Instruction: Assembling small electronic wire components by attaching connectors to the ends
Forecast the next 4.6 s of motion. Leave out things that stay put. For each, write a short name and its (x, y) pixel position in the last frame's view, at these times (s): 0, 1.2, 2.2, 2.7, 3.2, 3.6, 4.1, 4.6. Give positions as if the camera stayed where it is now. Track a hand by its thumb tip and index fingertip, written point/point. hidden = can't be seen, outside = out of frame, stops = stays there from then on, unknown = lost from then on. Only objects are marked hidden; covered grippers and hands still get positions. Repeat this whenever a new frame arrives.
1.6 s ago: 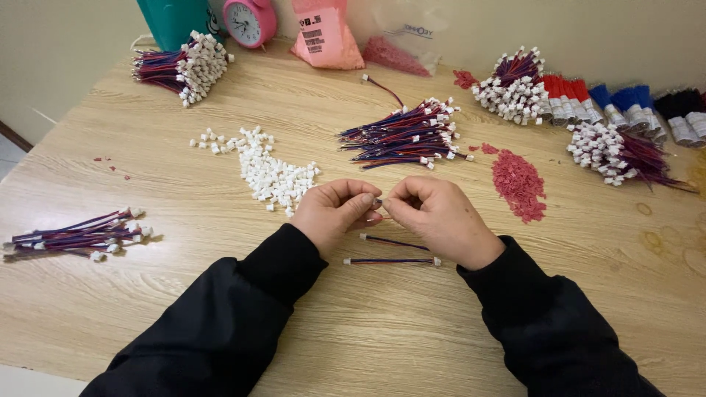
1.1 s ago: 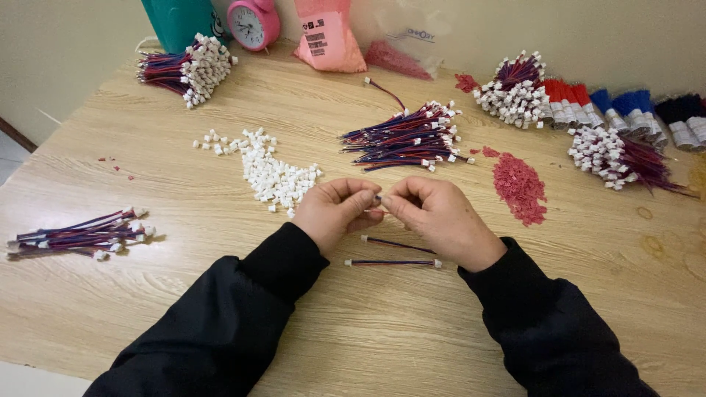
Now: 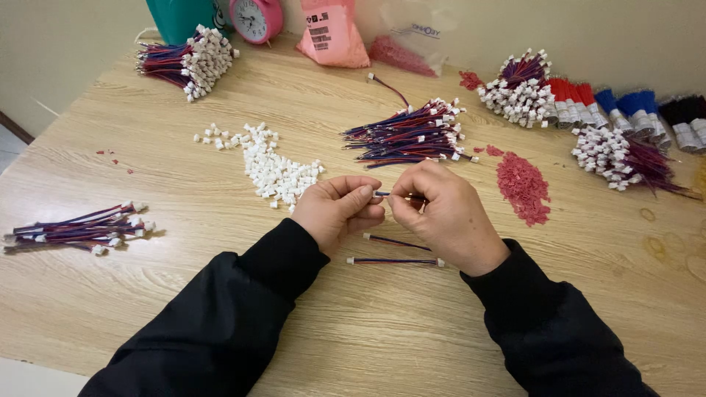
red and blue wire with white connectors: (404, 196) (401, 230) stops
red and blue wire with white connectors: hidden hidden (397, 142) (393, 148) (386, 187) (401, 181) (387, 198) (390, 187)
left hand: (369, 189)/(376, 185) (371, 209)/(369, 212) (377, 204)/(380, 191) (356, 161)/(358, 130) (381, 187)/(384, 187) (358, 186)/(361, 188) (371, 200)/(373, 201) (367, 184)/(369, 185)
right hand: (393, 196)/(397, 201) (447, 169)/(447, 160) (418, 140)/(416, 133) (424, 149)/(422, 140) (405, 190)/(394, 181) (440, 170)/(441, 155) (388, 203)/(389, 206) (401, 193)/(397, 195)

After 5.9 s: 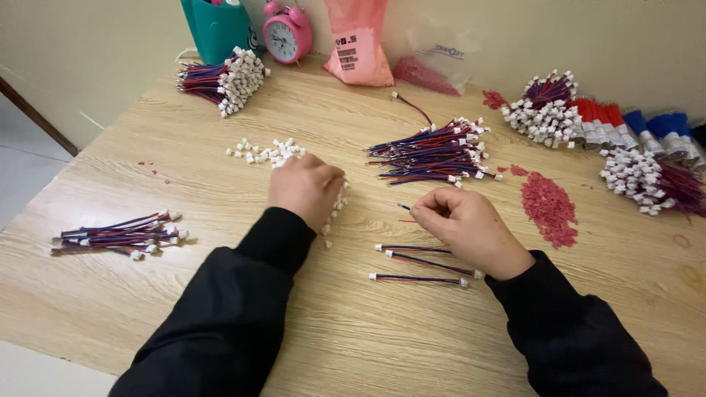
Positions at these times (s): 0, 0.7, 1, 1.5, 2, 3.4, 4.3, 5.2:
small white plastic connector: hidden (363, 202) (371, 201) (392, 198) (393, 205) (398, 216) (394, 204) (392, 208)
left hand: (339, 179)/(340, 174) (352, 190)/(360, 185) (371, 205)/(369, 199) (389, 204)/(392, 191) (389, 205)/(397, 196) (394, 216)/(400, 207) (388, 206)/(393, 197) (389, 207)/(394, 200)
right hand: (416, 213)/(415, 214) (416, 213)/(414, 217) (420, 212)/(417, 214) (417, 216)/(417, 220) (416, 216)/(419, 221) (415, 220)/(418, 224) (406, 210)/(399, 203) (414, 212)/(418, 217)

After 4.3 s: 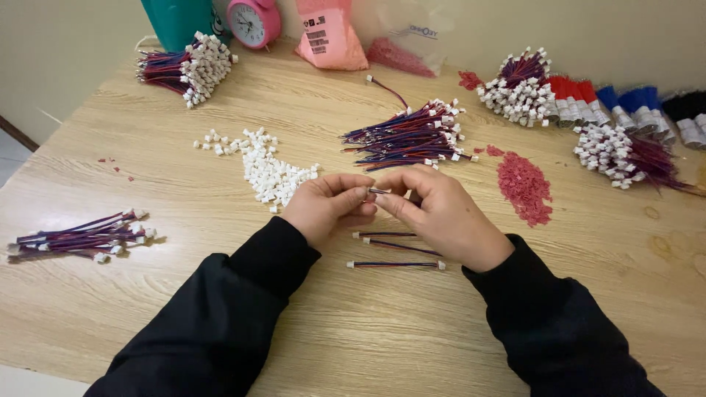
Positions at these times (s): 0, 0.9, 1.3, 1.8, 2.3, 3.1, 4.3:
red and blue wire with white connectors: (392, 193) (397, 196) (399, 196) (399, 194) (393, 199) (403, 230) (397, 230)
red and blue wire with white connectors: hidden hidden hidden hidden hidden (394, 165) (375, 192)
left hand: (364, 193)/(369, 184) (365, 194)/(370, 186) (366, 194)/(371, 186) (363, 192)/(369, 184) (366, 195)/(370, 187) (366, 217)/(369, 215) (384, 203)/(380, 169)
right hand: (379, 196)/(372, 189) (388, 197)/(392, 202) (389, 195)/(393, 202) (385, 195)/(389, 202) (381, 197)/(385, 203) (436, 165)/(434, 157) (401, 196)/(397, 188)

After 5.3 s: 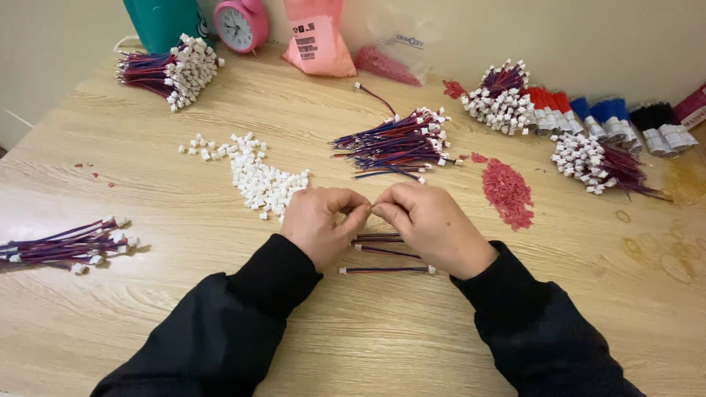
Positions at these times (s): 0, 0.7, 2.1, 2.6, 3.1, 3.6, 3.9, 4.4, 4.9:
left hand: (366, 206)/(370, 206) (361, 198)/(362, 198) (368, 202)/(370, 199) (356, 192)/(359, 194) (360, 195)/(362, 203) (360, 197)/(363, 206) (357, 193)/(362, 203) (363, 199)/(363, 205) (283, 239)/(284, 222)
right hand: (377, 206)/(374, 209) (390, 198)/(386, 203) (381, 205)/(377, 204) (382, 207)/(383, 208) (383, 205)/(378, 207) (383, 205)/(379, 208) (385, 205)/(382, 208) (380, 209)/(377, 211) (381, 219)/(379, 223)

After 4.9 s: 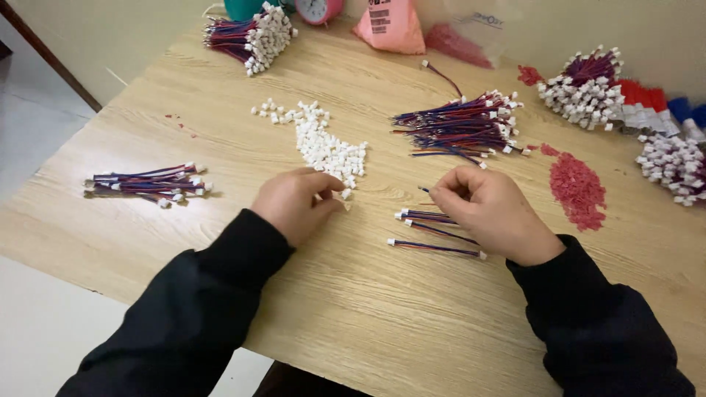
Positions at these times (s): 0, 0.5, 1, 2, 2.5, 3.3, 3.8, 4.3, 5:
red and blue wire with white connectors: (431, 193) (431, 193) (442, 183) (436, 185) (434, 187) (445, 184) (445, 181) (446, 182) (434, 180)
small white plastic connector: (345, 195) (387, 187) (430, 180) (424, 180) stops
left hand: (337, 203)/(340, 187) (364, 208)/(364, 199) (431, 187)/(428, 174) (418, 179)/(423, 171) (421, 184)/(424, 175) (413, 177)/(417, 170) (415, 177)/(420, 170) (417, 178)/(420, 172) (419, 180)/(423, 173)
right hand: (438, 195)/(435, 198) (438, 196)/(436, 199) (449, 183)/(448, 187) (444, 187)/(443, 192) (438, 188)/(440, 194) (429, 181)/(428, 180) (436, 179)/(443, 185) (438, 180)/(445, 184) (440, 177)/(447, 174)

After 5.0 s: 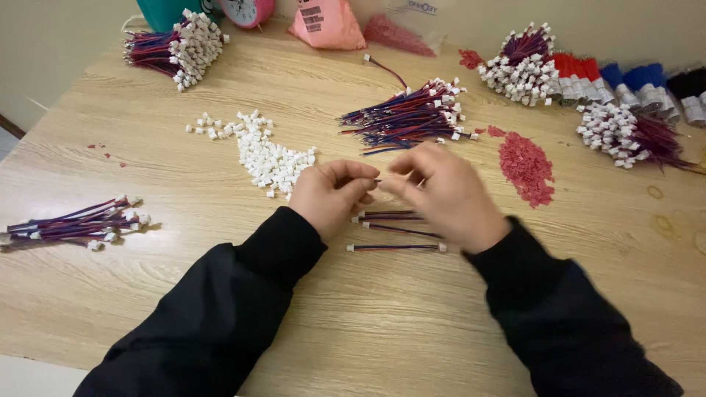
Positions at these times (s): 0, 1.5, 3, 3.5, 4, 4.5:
red and blue wire with white connectors: (396, 247) (47, 251) hidden hidden hidden hidden
red and blue wire with white connectors: (409, 230) (47, 246) hidden hidden hidden hidden
red and blue wire with white connectors: (397, 217) (46, 241) hidden hidden hidden hidden
red and blue wire with white connectors: (397, 212) (36, 237) hidden hidden hidden hidden
red and blue wire with white connectors: (383, 181) (54, 234) hidden hidden hidden hidden
left hand: (370, 182)/(373, 174) (34, 246)/(41, 227) (257, 180)/(253, 146) (160, 169)/(147, 115) unknown
right hand: (385, 179)/(392, 175) (400, 175)/(398, 171) (701, 129)/(693, 105) (570, 191)/(557, 177) unknown

